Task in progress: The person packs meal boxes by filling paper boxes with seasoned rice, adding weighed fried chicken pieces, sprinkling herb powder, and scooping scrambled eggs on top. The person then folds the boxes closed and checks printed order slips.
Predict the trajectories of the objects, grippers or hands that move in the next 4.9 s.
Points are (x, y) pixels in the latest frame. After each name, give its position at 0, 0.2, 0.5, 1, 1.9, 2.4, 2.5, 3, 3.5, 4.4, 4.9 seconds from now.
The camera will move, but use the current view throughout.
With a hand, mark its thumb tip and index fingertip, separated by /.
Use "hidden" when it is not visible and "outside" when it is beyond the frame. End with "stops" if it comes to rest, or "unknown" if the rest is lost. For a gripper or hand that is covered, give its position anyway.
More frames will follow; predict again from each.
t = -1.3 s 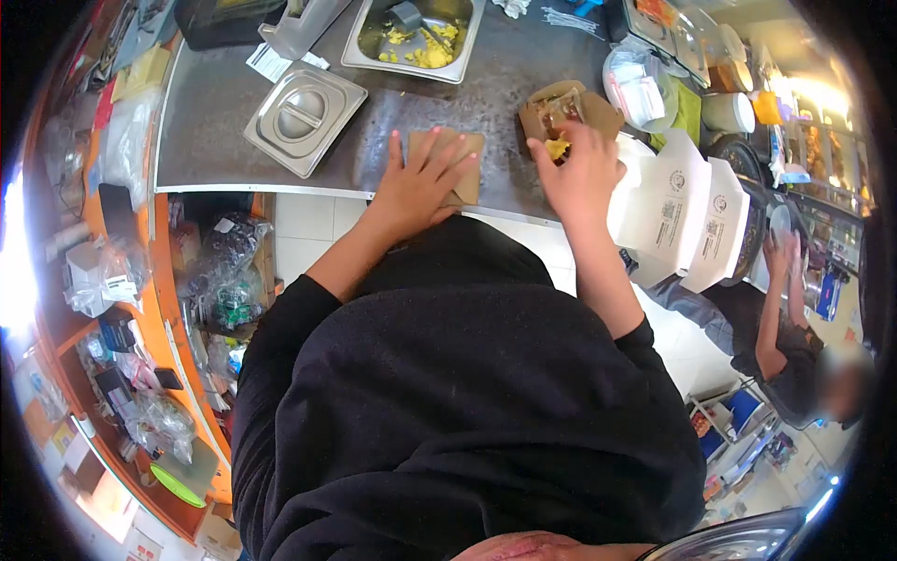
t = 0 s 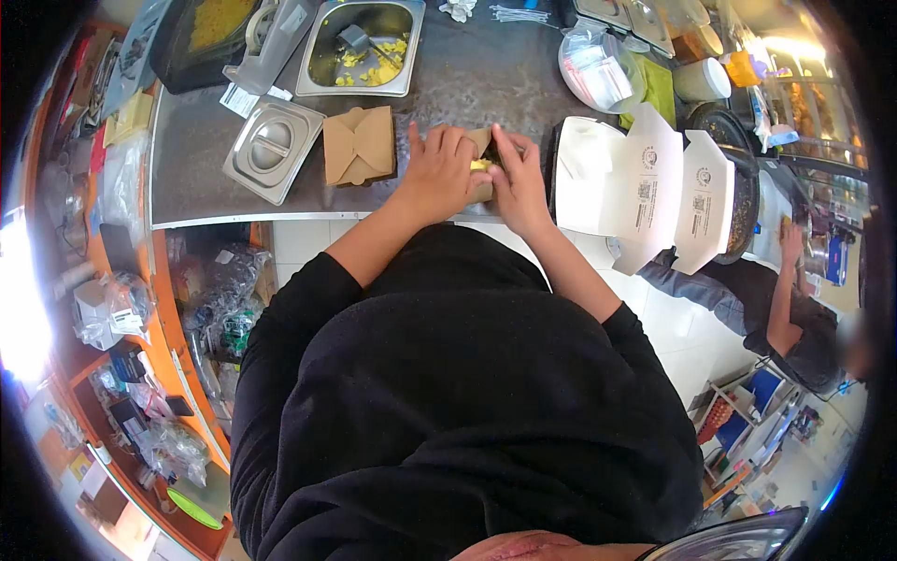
brown paper meal box: (474, 164) (474, 161) (471, 166) (472, 168) (467, 187) (473, 184) (473, 183) (473, 185) (477, 163) hidden hidden
white printed order slip: hidden hidden hidden hidden hidden hidden hidden hidden hidden (101, 354) (117, 343)
left hand: (481, 182)/(475, 146) (490, 181)/(470, 127) (482, 203)/(451, 136) (473, 196)/(452, 136) (459, 166)/(456, 165) (468, 168)/(461, 163) (468, 166)/(461, 161) (467, 164)/(463, 158) (456, 140)/(464, 124) (149, 303)/(149, 298) (123, 333)/(120, 340)
right hand: (486, 170)/(499, 129) (478, 178)/(472, 139) (472, 167)/(474, 143) (469, 171)/(461, 157) (466, 197)/(479, 191) (480, 185)/(492, 178) (479, 188)/(491, 180) (475, 181)/(482, 178) (495, 158)/(502, 119) (182, 267)/(171, 267) (111, 359)/(106, 366)

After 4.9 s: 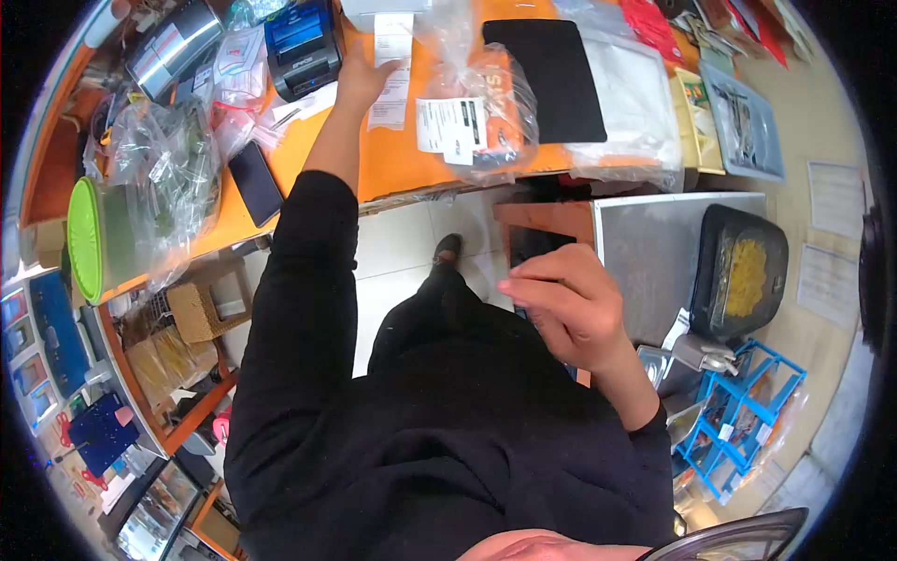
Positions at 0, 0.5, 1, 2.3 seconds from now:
white printed order slip: (391, 70) (365, 47) (362, 44) (345, 38)
left hand: (389, 59)/(366, 42) (389, 83)/(390, 59) (392, 80)/(393, 56) (388, 101)/(386, 70)
right hand: (527, 296)/(513, 283) (414, 62)/(408, 50) (400, 57)/(404, 46) (390, 73)/(394, 31)

